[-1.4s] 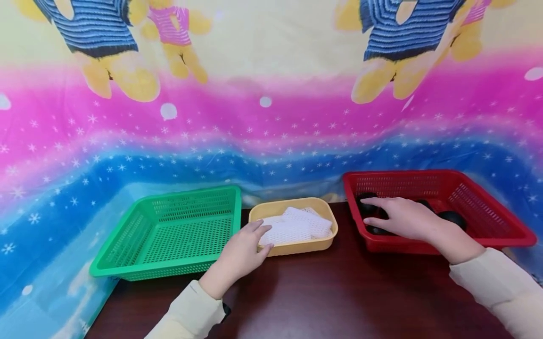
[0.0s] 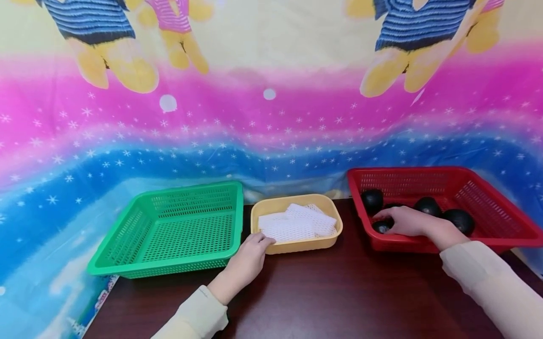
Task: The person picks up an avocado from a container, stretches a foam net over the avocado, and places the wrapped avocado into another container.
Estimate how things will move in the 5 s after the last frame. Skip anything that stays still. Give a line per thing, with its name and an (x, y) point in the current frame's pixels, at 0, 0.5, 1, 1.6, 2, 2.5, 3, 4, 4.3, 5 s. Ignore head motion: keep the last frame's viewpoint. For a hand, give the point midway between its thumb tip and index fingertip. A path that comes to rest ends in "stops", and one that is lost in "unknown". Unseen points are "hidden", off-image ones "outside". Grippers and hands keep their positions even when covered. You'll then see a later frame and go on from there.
dark avocado: (384, 225) (382, 225) (386, 223) (392, 220) (397, 217) (397, 213) (385, 221) (352, 269) (341, 274) (320, 286)

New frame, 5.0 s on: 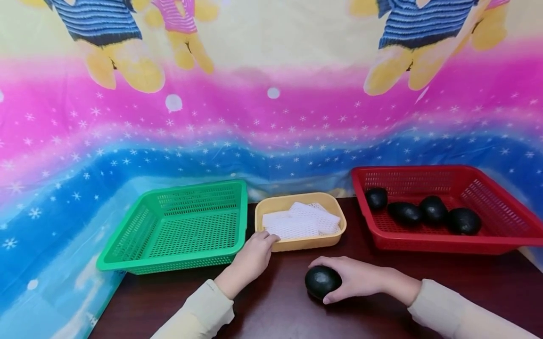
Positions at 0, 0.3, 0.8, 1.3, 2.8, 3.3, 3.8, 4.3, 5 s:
dark avocado: (324, 282) (320, 285) (321, 286) (321, 288) (320, 292) stops
white foam net sleeve: (296, 227) (296, 227) (296, 227) (296, 227) (297, 227) (296, 227) (298, 230) (296, 238) (293, 259)
left hand: (278, 244) (279, 245) (282, 244) (286, 232) (287, 227) (285, 225) (286, 227) (282, 237) (293, 250)
right hand: (319, 287) (316, 289) (316, 289) (316, 290) (318, 284) (323, 268) (330, 250) (323, 245) (312, 262)

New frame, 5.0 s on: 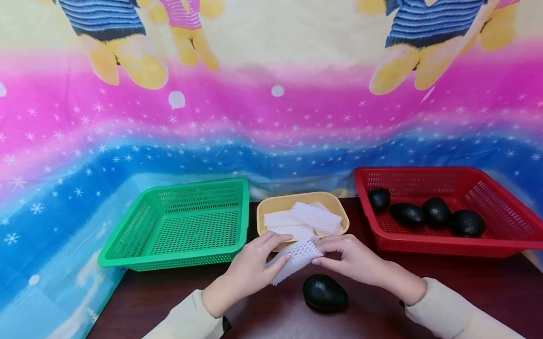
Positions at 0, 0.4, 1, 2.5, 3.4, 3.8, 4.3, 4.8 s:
white foam net sleeve: (295, 259) (291, 277) (295, 282) (285, 284) (282, 288) (280, 274) stops
left hand: (296, 250) (308, 263) (302, 273) (285, 273) (283, 281) (286, 264) (278, 270) (273, 270)
right hand: (314, 263) (309, 270) (307, 274) (309, 291) (310, 292) (303, 285) (306, 284) (309, 284)

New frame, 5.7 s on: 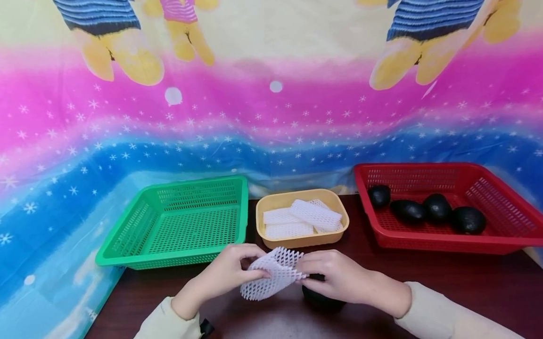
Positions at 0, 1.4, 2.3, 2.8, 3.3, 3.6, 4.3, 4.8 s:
dark avocado: (322, 296) (322, 296) (322, 296) (326, 288) (327, 289) (328, 289) (327, 268) (315, 262)
white foam net sleeve: (273, 274) (266, 272) (260, 270) (262, 270) (263, 269) (264, 268) (271, 270) (277, 272)
right hand: (298, 283) (293, 275) (325, 279) (324, 291) (326, 291) (325, 289) (325, 270) (314, 264)

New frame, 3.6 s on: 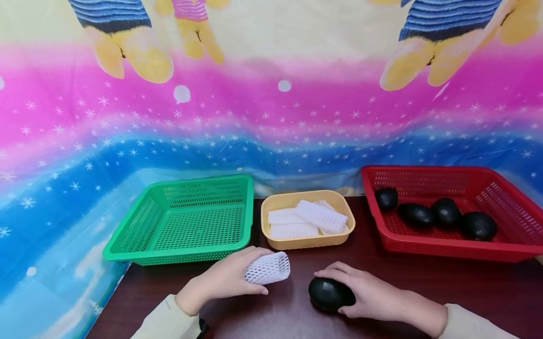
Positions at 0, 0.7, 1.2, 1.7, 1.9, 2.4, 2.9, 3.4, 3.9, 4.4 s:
dark avocado: (332, 294) (331, 273) (319, 266) (318, 269) (317, 268) (313, 269) (308, 269) (303, 270) (300, 271) (300, 273)
white foam net sleeve: (267, 269) (274, 271) (281, 274) (283, 271) (284, 270) (287, 269) (288, 269) (290, 270) (292, 272) (294, 274)
left hand: (274, 274) (278, 276) (286, 280) (288, 275) (291, 274) (295, 273) (295, 273) (297, 275) (300, 277) (301, 278)
right hand: (328, 293) (329, 274) (318, 267) (316, 270) (315, 269) (314, 270) (315, 270) (315, 270) (311, 271) (311, 272)

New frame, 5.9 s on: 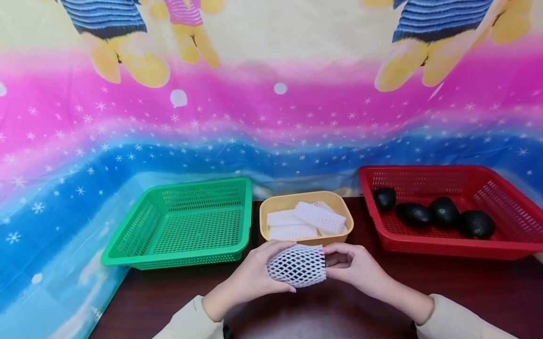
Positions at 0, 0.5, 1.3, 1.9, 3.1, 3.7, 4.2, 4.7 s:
dark avocado: (296, 266) (298, 261) (301, 263) (296, 267) (254, 233) (201, 212) (179, 214) (172, 220)
white foam net sleeve: (297, 266) (296, 261) (301, 263) (301, 267) (259, 231) (206, 210) (184, 211) (174, 217)
left hand: (299, 267) (294, 264) (299, 263) (299, 269) (259, 233) (206, 211) (183, 214) (172, 222)
right hand: (323, 264) (326, 261) (328, 268) (322, 269) (364, 221) (413, 198) (434, 194) (421, 202)

